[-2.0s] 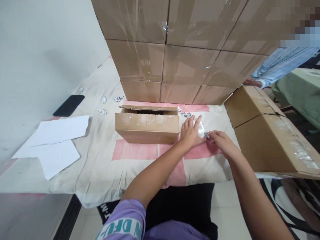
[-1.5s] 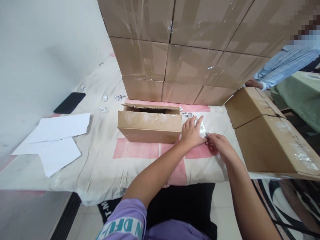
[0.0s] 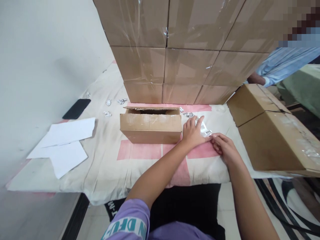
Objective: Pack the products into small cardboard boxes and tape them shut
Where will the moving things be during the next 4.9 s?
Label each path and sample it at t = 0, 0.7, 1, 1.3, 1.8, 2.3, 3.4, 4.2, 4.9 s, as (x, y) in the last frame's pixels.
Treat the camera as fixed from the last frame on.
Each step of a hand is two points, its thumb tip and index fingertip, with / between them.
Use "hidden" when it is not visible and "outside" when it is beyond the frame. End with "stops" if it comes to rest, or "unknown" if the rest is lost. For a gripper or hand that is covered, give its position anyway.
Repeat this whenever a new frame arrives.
small cardboard box: (151, 125) (151, 125) (151, 125) (151, 125) (151, 125) (151, 125) (155, 120) (156, 123) (158, 125)
strip of clear tape: hidden hidden hidden (213, 135) (214, 137) hidden (135, 123) (135, 125) (130, 128)
left hand: (211, 136)/(203, 117) (210, 135)/(203, 117) (209, 136)/(202, 117) (212, 136)/(212, 123) (214, 135)/(214, 132) (213, 136)/(215, 138) (130, 118)/(127, 117) (132, 111)/(133, 110) (133, 102)/(134, 106)

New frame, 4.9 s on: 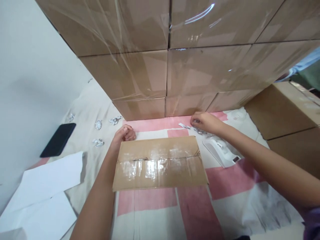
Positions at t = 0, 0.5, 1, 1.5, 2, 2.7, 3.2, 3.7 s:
small crumpled white label: (194, 121) (198, 114) (197, 128) (186, 120) (191, 132) (203, 120) (204, 119) (208, 113)
right hand: (194, 123)/(192, 125) (199, 114)/(198, 113) (197, 128)/(192, 118) (199, 131)/(190, 123) (197, 131)/(192, 138) (205, 121)/(204, 120) (204, 121)/(206, 121) (209, 115)/(204, 114)

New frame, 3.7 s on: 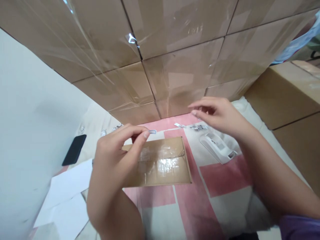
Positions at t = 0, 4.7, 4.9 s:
left hand: (145, 134)/(147, 140) (138, 124)/(138, 133) (118, 124)/(125, 131)
right hand: (194, 114)/(190, 113) (253, 158)/(274, 180) (170, 142)/(184, 152)

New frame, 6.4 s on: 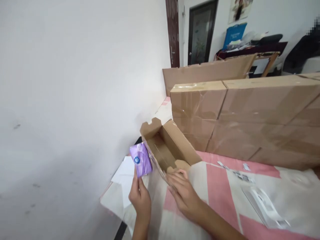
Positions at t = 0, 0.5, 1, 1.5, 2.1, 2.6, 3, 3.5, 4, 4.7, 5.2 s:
small cardboard box: (169, 149) (224, 198) (215, 190) (228, 173) (215, 198) (208, 199) (210, 193) (215, 189) (213, 192) (209, 185) (209, 186)
purple soft packet: (141, 159) (172, 197) (160, 184) (202, 172) (207, 194) (202, 198) (209, 186) stops
left hand: (140, 179)/(137, 169) (160, 214)/(163, 202) (160, 192)/(149, 168) (211, 195)/(195, 173) (195, 218)/(201, 219) (193, 218)/(197, 219) (192, 219)/(171, 186) (191, 193)/(187, 175) (195, 195)/(197, 186) (198, 197)/(198, 180) (291, 238)/(271, 202)
right hand: (169, 186)/(160, 175) outside/(234, 216) outside/(253, 226) (203, 195)/(208, 168) (218, 208)/(197, 174) (207, 202)/(193, 186) (240, 192)/(235, 193) (253, 202)/(248, 182) (245, 196)/(235, 195) (290, 204)/(281, 218) (281, 205)/(280, 219)

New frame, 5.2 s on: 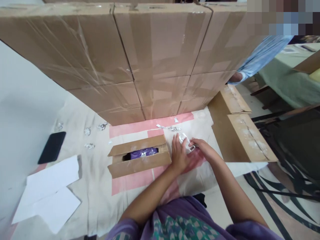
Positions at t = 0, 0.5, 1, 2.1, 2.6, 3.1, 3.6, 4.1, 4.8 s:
strip of clear tape: hidden hidden hidden (193, 152) (199, 155) (203, 168) (168, 162) (133, 157) (135, 153)
left hand: (195, 153)/(187, 138) (193, 149)/(183, 135) (192, 149)/(183, 135) (193, 150)/(183, 136) (193, 157)/(193, 146) (202, 172)/(206, 172) (156, 198)/(167, 203) (135, 171)/(125, 171) (136, 153)/(134, 142)
right hand: (191, 137)/(191, 146) (193, 142)/(194, 150) (192, 148)/(198, 158) (192, 149)/(195, 157) (201, 156)/(204, 163) (203, 170)/(201, 175) (177, 157)/(179, 146) (157, 155)/(145, 143) (157, 154)/(146, 144)

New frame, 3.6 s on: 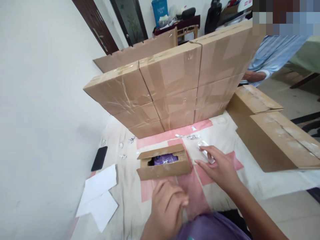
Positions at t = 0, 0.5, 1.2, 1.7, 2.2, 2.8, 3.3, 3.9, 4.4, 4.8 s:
small crumpled white label: hidden hidden hidden hidden (201, 135) (200, 135) (192, 147) (186, 161) (180, 165) (179, 166)
strip of clear tape: (188, 166) (157, 161) (158, 160) (159, 161) (159, 161) (159, 161) (159, 161) hidden hidden hidden
left hand: (179, 196)/(190, 201) (159, 174)/(152, 174) (159, 159)/(156, 151) (156, 152)/(156, 152) (155, 153)/(155, 152) (155, 153)/(155, 152) (154, 152)/(154, 152) (181, 168)/(177, 166) (176, 166)/(178, 171) (179, 172)/(179, 168)
right hand: (196, 161)/(197, 151) (178, 161)/(166, 150) (178, 161)/(167, 150) (177, 161)/(167, 152) (201, 134)/(197, 132) (200, 134)/(201, 135) (192, 146)/(193, 148) (189, 164)/(186, 151) (183, 166)/(181, 153) (183, 169)/(180, 153)

